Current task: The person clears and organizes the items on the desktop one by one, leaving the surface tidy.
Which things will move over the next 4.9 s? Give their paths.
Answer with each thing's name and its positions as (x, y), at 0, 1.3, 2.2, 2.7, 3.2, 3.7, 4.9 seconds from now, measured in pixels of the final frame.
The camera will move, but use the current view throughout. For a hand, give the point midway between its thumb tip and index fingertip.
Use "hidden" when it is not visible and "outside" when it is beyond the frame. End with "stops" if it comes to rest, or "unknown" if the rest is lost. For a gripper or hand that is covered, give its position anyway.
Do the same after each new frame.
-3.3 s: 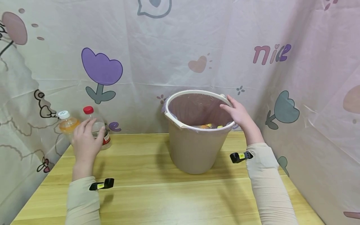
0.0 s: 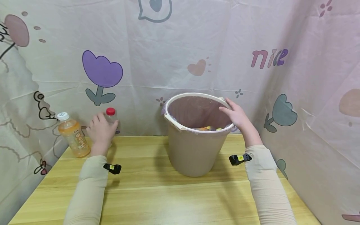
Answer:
clear water bottle with red cap and label: (109, 128) (119, 125) (129, 117) (140, 108) (155, 104) (172, 106) (198, 113)
left hand: (104, 118) (121, 121) (136, 116) (145, 113) (160, 112) (175, 115) (199, 122)

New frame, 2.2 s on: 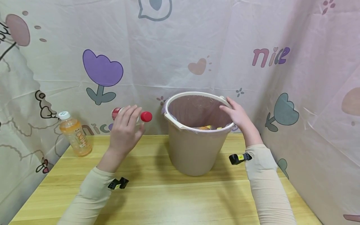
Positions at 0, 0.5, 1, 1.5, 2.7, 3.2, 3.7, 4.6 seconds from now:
clear water bottle with red cap and label: (129, 116) (140, 107) (155, 103) (172, 105) (198, 112) (202, 113) (206, 120) (206, 120)
left hand: (136, 115) (145, 112) (160, 111) (175, 114) (198, 121) (201, 124) (203, 135) (186, 137)

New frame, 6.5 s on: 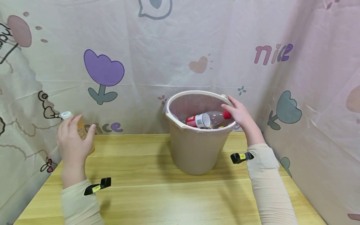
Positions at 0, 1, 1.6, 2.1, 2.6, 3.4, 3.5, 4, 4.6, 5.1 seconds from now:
orange-labelled plastic bottle with white cap: (78, 133) (78, 133) (77, 135) (78, 134) (85, 132) (103, 130) (105, 129) (114, 127) (122, 124) (126, 120)
left hand: (81, 121) (60, 128) (63, 125) (67, 122) (76, 121) (100, 123) (103, 123) (113, 121) (121, 119) (127, 115)

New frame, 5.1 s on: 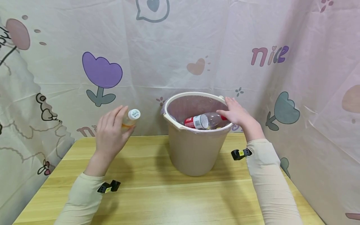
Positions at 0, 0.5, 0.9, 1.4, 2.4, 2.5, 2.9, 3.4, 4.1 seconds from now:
orange-labelled plastic bottle with white cap: (123, 121) (130, 114) (139, 105) (153, 99) (178, 107) (180, 110) (180, 114) (182, 112) (200, 126)
left hand: (125, 117) (136, 109) (145, 101) (160, 97) (179, 116) stops

